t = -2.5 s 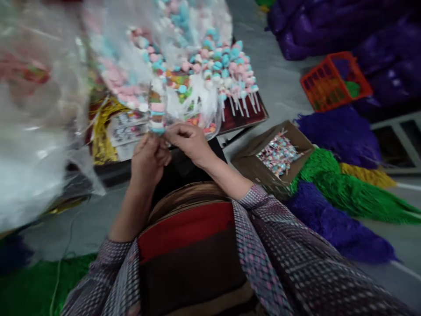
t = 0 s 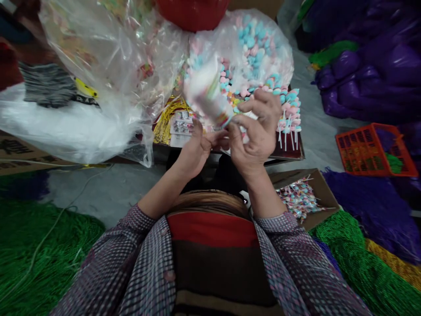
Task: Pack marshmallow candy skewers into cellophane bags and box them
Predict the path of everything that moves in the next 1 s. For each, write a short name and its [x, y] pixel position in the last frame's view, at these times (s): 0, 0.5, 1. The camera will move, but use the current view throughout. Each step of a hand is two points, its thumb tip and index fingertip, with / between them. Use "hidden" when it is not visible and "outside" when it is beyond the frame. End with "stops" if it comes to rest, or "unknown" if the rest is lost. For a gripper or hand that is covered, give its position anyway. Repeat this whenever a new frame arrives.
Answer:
wrapped marshmallow skewer: [212, 98] [215, 129] [256, 129]
left hand: [195, 112]/[228, 138] [198, 113]/[221, 128] [250, 163]/[247, 163]
right hand: [231, 126]/[224, 124] [227, 134]/[222, 133] [266, 134]/[246, 134]

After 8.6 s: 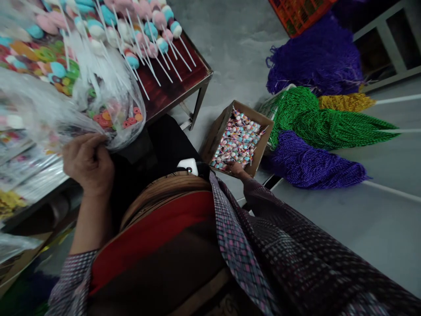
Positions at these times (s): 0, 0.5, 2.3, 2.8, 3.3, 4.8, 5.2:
printed clear cellophane bag: hidden hidden hidden hidden hidden [40, 158] outside
left hand: [99, 145]/[104, 137] [100, 146]/[105, 136] [102, 148]/[108, 139] [105, 147]/[115, 139] [53, 153]/[64, 141] outside/[11, 148] outside/[18, 152]
right hand: [226, 165]/[229, 163] [230, 151]/[234, 148] [234, 117]/[236, 114] [218, 123]/[221, 118] [225, 104]/[223, 95] [63, 135]/[58, 140] outside/[27, 131]

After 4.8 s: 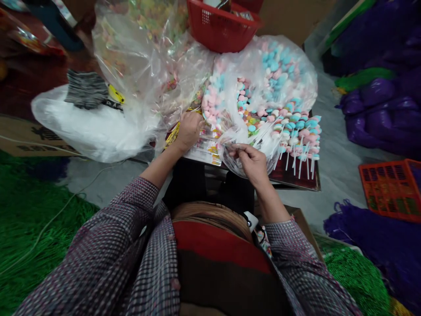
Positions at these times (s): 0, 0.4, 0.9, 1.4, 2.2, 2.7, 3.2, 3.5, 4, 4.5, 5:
printed clear cellophane bag: [209, 140] [229, 135] [238, 148] [241, 154] [235, 139] [227, 137] [225, 143] [226, 148] [230, 152] [230, 158] [230, 159]
pastel marshmallow skewer: hidden hidden hidden hidden [312, 128] [308, 136] [269, 155] [266, 159] [270, 162] [261, 169] [254, 169]
left hand: [205, 121]/[201, 125] [223, 138]/[219, 138] [238, 155]/[227, 155] [239, 153]/[228, 160] [225, 139]/[220, 149] [217, 130]/[212, 144] [215, 136]/[209, 147] [217, 139]/[207, 149] [221, 145]/[211, 153] [222, 149]/[214, 157] [228, 153]/[218, 157]
right hand: [239, 148]/[232, 146] [235, 132]/[236, 138] [247, 150]/[245, 154] [252, 152]/[248, 163] [307, 130]/[307, 128] [306, 162]/[300, 162] [295, 176]/[290, 174] [292, 176]/[288, 174] [292, 180]/[290, 177] [293, 180]/[288, 179] [287, 183]/[280, 181]

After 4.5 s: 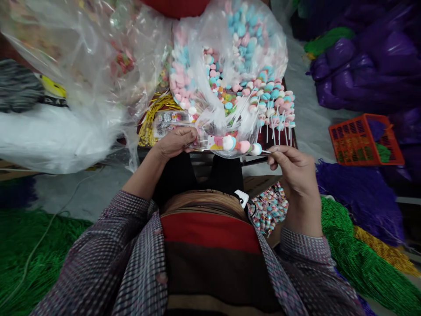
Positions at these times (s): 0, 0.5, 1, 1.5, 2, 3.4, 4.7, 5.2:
printed clear cellophane bag: [208, 141] [209, 143] [196, 136] [204, 120] [217, 94] [199, 112] [198, 117] [193, 112]
pastel marshmallow skewer: [242, 147] [236, 148] [226, 148] [222, 140] [226, 131] [218, 135] [206, 132] [203, 134]
left hand: [197, 133]/[192, 144] [207, 137]/[197, 143] [203, 106]/[209, 119] [211, 113]/[213, 114] [225, 119]/[227, 114] [190, 88]/[204, 93] [206, 94]/[210, 92] [197, 92]/[208, 93]
right hand: [271, 151]/[268, 151] [267, 155]/[261, 155] [246, 159]/[243, 159] [239, 158]/[233, 158] [233, 155]/[227, 159] [234, 155]/[231, 157] [220, 156]/[214, 159] [217, 158]/[216, 168]

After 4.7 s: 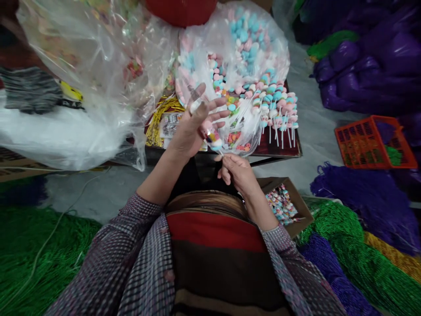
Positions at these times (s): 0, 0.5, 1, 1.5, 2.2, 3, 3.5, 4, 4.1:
printed clear cellophane bag: [203, 117] [198, 113] [200, 113] [200, 125] [206, 120] [224, 118] [220, 118] [211, 123] [210, 123]
pastel marshmallow skewer: [210, 132] [207, 133] [212, 134] [207, 134] [211, 131] [224, 129] [222, 128] [214, 131] [213, 131]
left hand: [210, 95]/[214, 93] [202, 93]/[212, 95] [217, 104]/[222, 109] [193, 90]/[194, 99] [206, 103]/[218, 104] [224, 129]/[219, 132] [226, 139]/[218, 138] [224, 138]/[212, 135] [222, 138]/[212, 135]
right hand: [224, 154]/[218, 158] [221, 156]/[219, 166] [221, 149]/[222, 153] [222, 150]/[220, 150] [221, 148]/[217, 153] [230, 141]/[230, 132] [229, 137]/[223, 137] [225, 137]/[222, 135] [223, 138]/[219, 135]

